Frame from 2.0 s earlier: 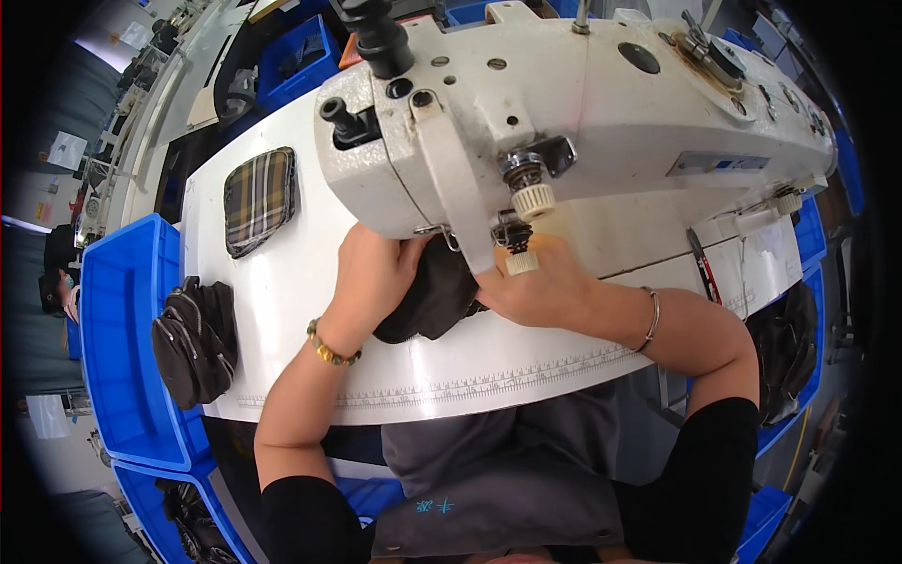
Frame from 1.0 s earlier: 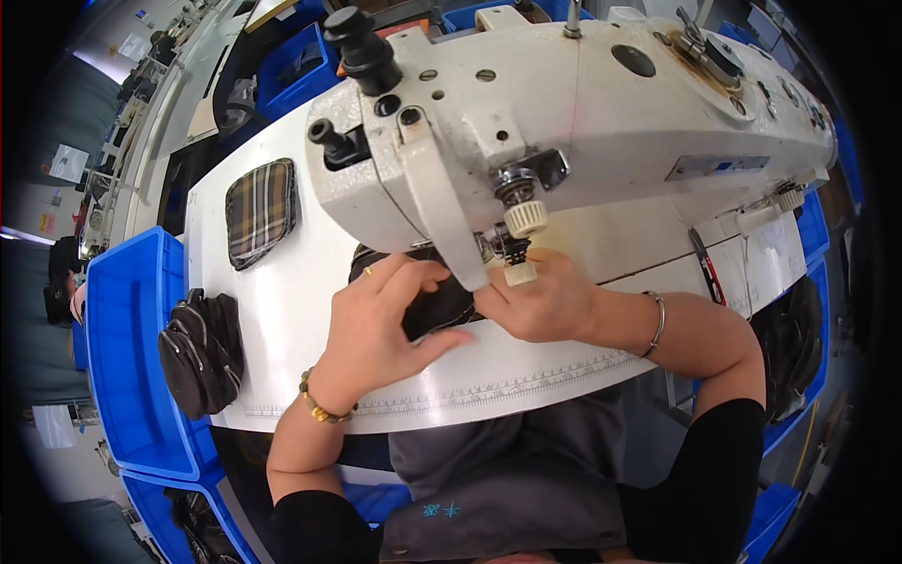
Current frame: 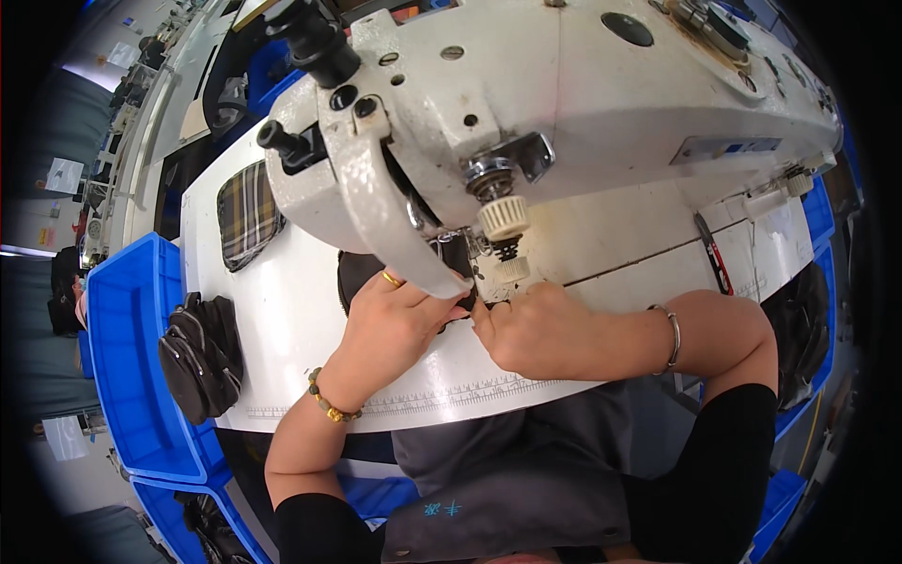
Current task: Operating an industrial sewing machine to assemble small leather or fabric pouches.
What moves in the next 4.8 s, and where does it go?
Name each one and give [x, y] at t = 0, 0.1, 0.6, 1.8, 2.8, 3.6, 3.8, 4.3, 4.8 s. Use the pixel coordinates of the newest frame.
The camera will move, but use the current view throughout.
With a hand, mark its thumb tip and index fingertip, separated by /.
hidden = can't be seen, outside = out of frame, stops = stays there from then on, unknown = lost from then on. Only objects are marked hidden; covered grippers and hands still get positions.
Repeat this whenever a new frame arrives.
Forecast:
black zippered pouch with plaid side: [395, 275] [395, 275] [393, 252] [391, 257] [379, 253] [410, 301] [419, 319] [422, 323] [439, 306]
left hand: [454, 315]/[461, 289] [453, 314]/[460, 288] [441, 270]/[439, 251] [445, 261]/[447, 248] [444, 252]/[439, 230] [439, 253]/[436, 234] [436, 241]/[425, 223] [454, 262]/[427, 224] [439, 279]/[422, 243]
right hand: [501, 330]/[485, 306] [500, 329]/[484, 304] [496, 302]/[503, 298] [485, 277]/[472, 269] [490, 272]/[471, 260] [505, 289]/[485, 272] [496, 290]/[495, 284] [499, 306]/[502, 304] [502, 292]/[502, 292]

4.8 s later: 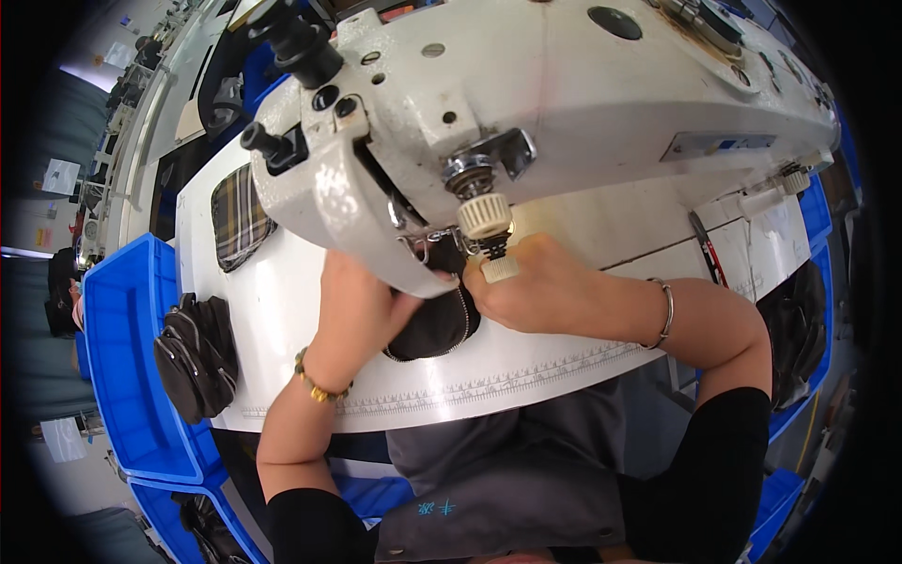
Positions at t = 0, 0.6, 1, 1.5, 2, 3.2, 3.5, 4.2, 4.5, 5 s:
black zippered pouch with plaid side: [430, 306] [423, 293] [415, 289] [424, 286] [417, 286] [421, 258] [384, 258] [414, 258] [398, 269] [417, 282]
left hand: [430, 279]/[412, 243] [415, 329]/[441, 292] [435, 300]/[430, 286] [432, 310]/[444, 292] [433, 300]/[446, 283] [422, 291]/[440, 277] [429, 271]/[440, 252] [399, 272]/[420, 256] [416, 277]/[437, 261] [426, 276]/[435, 256]
right hand: [494, 292]/[494, 292] [480, 327]/[477, 314] [482, 322]/[482, 312] [488, 327]/[489, 317] [491, 325]/[493, 317] [486, 310]/[491, 307] [485, 293]/[485, 287] [473, 298]/[447, 276] [479, 306]/[477, 300] [479, 296]/[472, 288]

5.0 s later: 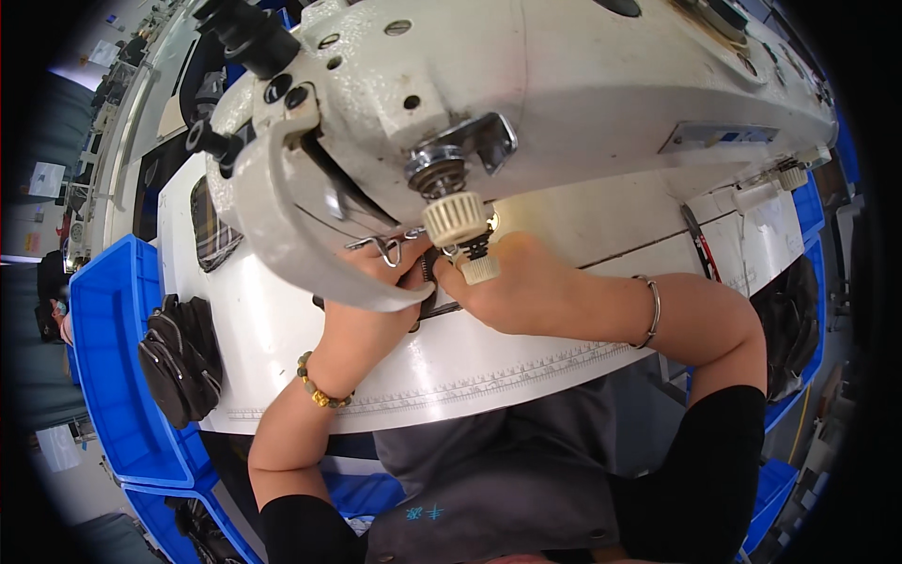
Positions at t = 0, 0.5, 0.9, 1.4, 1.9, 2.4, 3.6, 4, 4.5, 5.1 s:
black zippered pouch with plaid side: [402, 278] [396, 268] [387, 272] [388, 273] [387, 273] [398, 255] [399, 263] [382, 283] [405, 302] [399, 312]
left hand: [412, 271]/[421, 251] [368, 279]/[393, 265] [405, 327]/[422, 285] [417, 311]/[437, 288] [425, 299]/[436, 280] [396, 275]/[403, 256] [420, 285]/[436, 256] [411, 278]/[425, 256] [418, 264]/[422, 254] [407, 269]/[410, 245]
right hand: [467, 292]/[459, 283] [473, 287]/[464, 279] [466, 294]/[454, 282] [469, 327]/[450, 305] [473, 318]/[462, 299] [479, 285]/[448, 263] [468, 299]/[474, 293] [465, 288]/[449, 273] [468, 281]/[475, 278] [465, 280]/[466, 270]

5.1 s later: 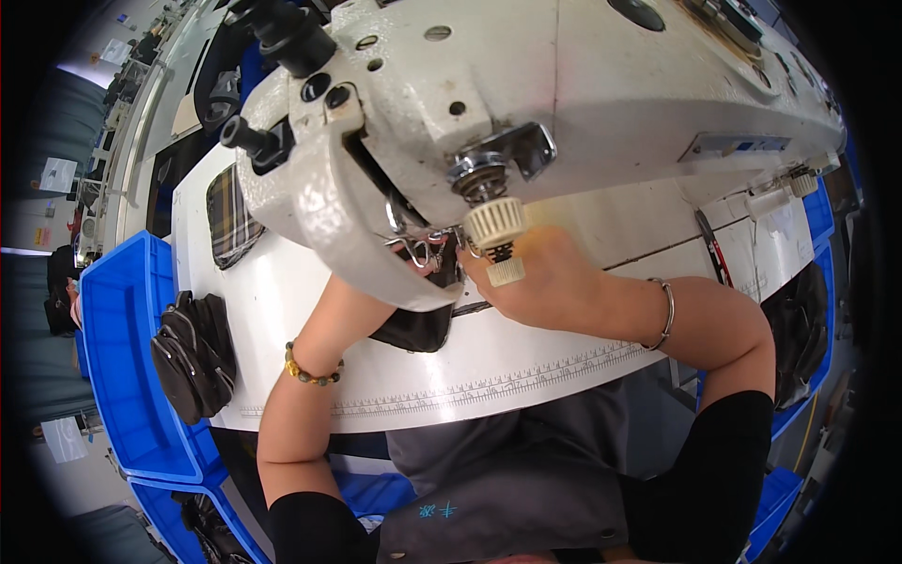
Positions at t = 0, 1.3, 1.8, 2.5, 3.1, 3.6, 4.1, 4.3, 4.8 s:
black zippered pouch with plaid side: [417, 310] [421, 304] [422, 309] [422, 293] [436, 254] [414, 244] [140, 232] [85, 337] [157, 358]
plaid fabric panel: [231, 217] [231, 217] [231, 217] [231, 217] [231, 217] [231, 217] [231, 217] [231, 217] [251, 191]
left hand: [426, 269]/[430, 245] [430, 252]/[416, 255] [419, 251]/[412, 222] [409, 236]/[399, 204] [405, 214]/[394, 210] [260, 230]/[280, 262] [128, 309]/[154, 298] [186, 270]/[201, 260] [272, 206]/[264, 207]
right hand: [483, 281]/[484, 271] [484, 296]/[467, 274] [483, 307]/[490, 302] [495, 286]/[489, 276] [513, 253]/[480, 230] [511, 232]/[477, 217] [480, 270]/[446, 265] [480, 274]/[451, 267] [480, 276]/[458, 269]

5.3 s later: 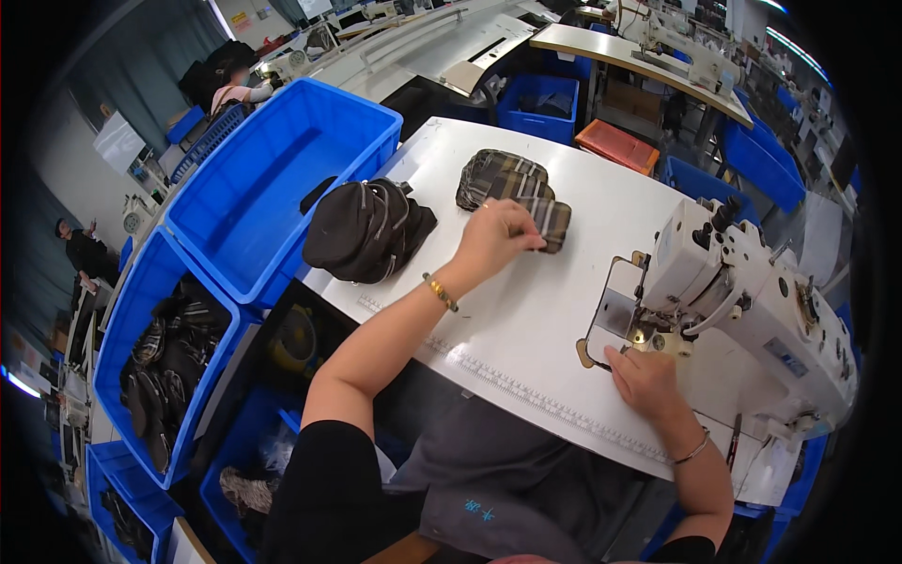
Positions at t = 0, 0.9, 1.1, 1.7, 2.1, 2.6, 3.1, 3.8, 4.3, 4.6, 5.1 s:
plaid fabric panel: [536, 221] [575, 322] stops
black pouch half with zipper: hidden [339, 221] [338, 223] [344, 220] [332, 195] [546, 425] [554, 430] [551, 431] [547, 426] [547, 443] [540, 441]
left hand: [537, 245]/[530, 241] [307, 220]/[303, 234] [297, 206]/[296, 216] [317, 207]/[320, 232] [311, 174]/[305, 177] [549, 402]/[542, 394] [544, 400]/[541, 413] [545, 386]/[546, 399] [524, 400]/[532, 401] [524, 402]/[534, 421] [535, 424]/[537, 422]
right hand: [615, 364]/[610, 351] [589, 390]/[597, 362] [589, 389]/[598, 360] [590, 388]/[596, 360] [588, 389]/[595, 360] [596, 405]/[570, 407] [575, 427]/[586, 435] [585, 448]/[586, 442] [587, 421]/[586, 438] [583, 411]/[585, 432] [564, 450]/[585, 452]

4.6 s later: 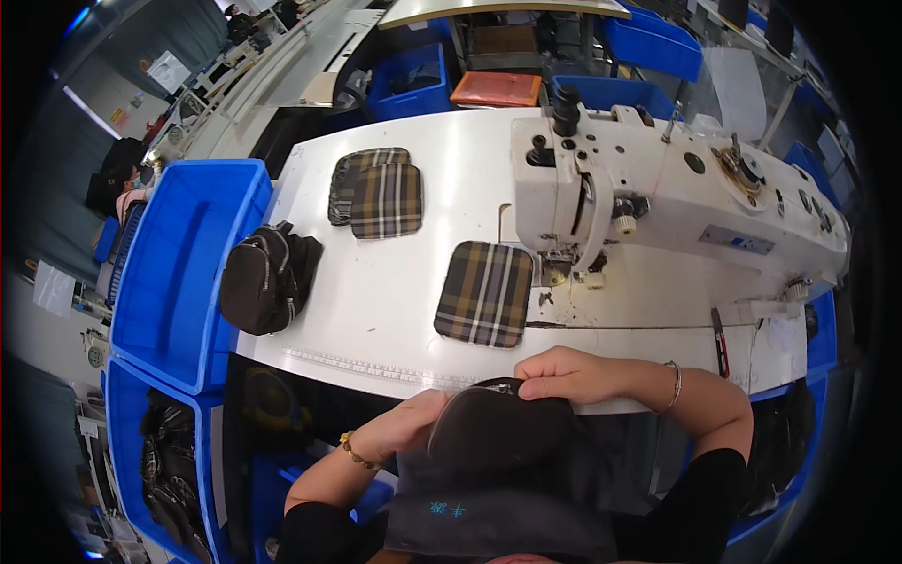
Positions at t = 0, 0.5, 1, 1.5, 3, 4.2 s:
black pouch half with zipper: [496, 426] [487, 427] [479, 430] [483, 424] [480, 329] [489, 307]
left hand: [454, 395]/[481, 405] [476, 411]/[480, 407] [449, 393]/[462, 403] [464, 398]/[458, 388] [515, 281]/[517, 276] [514, 256]/[523, 243]
right hand: [518, 384]/[533, 402] [511, 430]/[544, 420] [509, 430]/[541, 416] [505, 419]/[533, 407] [533, 364]/[537, 352] [541, 326]/[549, 325]

